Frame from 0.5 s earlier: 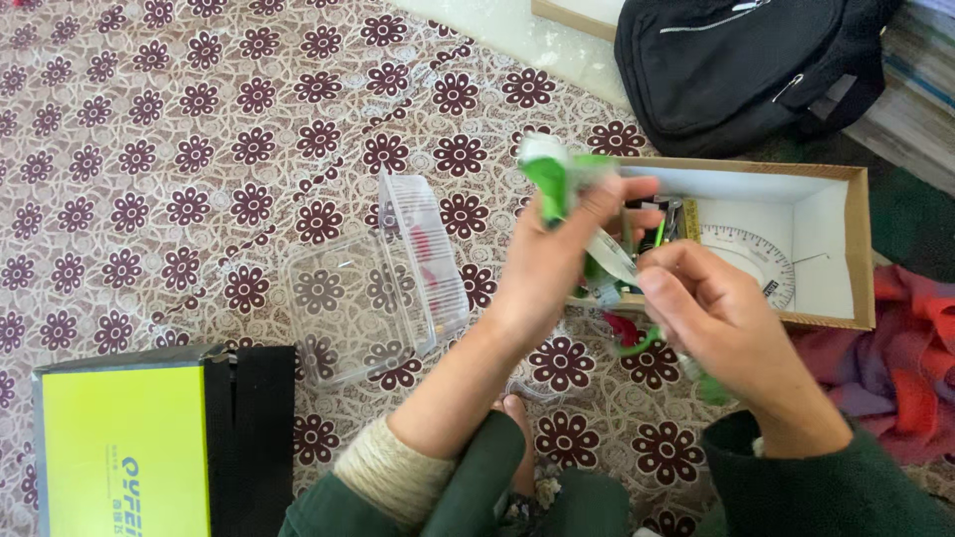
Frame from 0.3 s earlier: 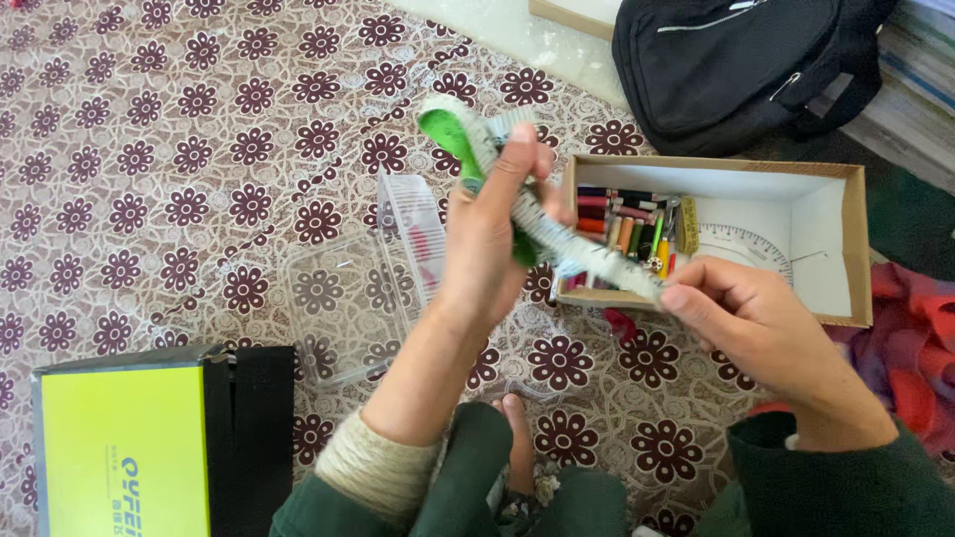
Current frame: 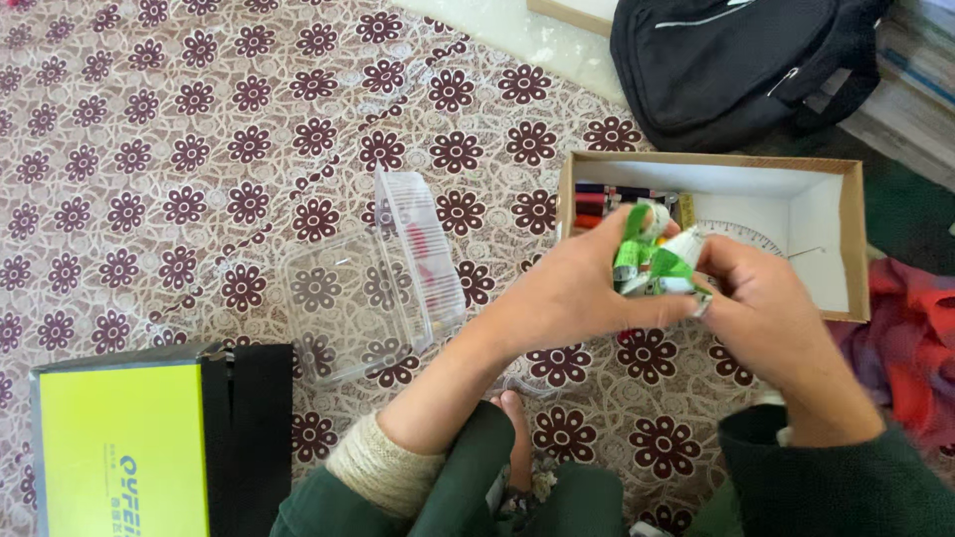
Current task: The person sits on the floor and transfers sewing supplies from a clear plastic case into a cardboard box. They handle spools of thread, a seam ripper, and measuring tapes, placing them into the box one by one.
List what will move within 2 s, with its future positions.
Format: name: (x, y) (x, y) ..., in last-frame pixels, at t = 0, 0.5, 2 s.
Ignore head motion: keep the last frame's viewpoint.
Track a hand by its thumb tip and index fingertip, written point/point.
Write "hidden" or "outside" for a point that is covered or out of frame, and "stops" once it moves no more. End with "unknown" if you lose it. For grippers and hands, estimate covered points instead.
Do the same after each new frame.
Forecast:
green and white measuring tape: (657, 260) (586, 205) (662, 238)
left hand: (692, 316)/(659, 233) (627, 223)/(638, 227) (699, 260)/(679, 218)
right hand: (676, 291)/(672, 282) (662, 269)/(682, 263) (703, 222)/(666, 196)

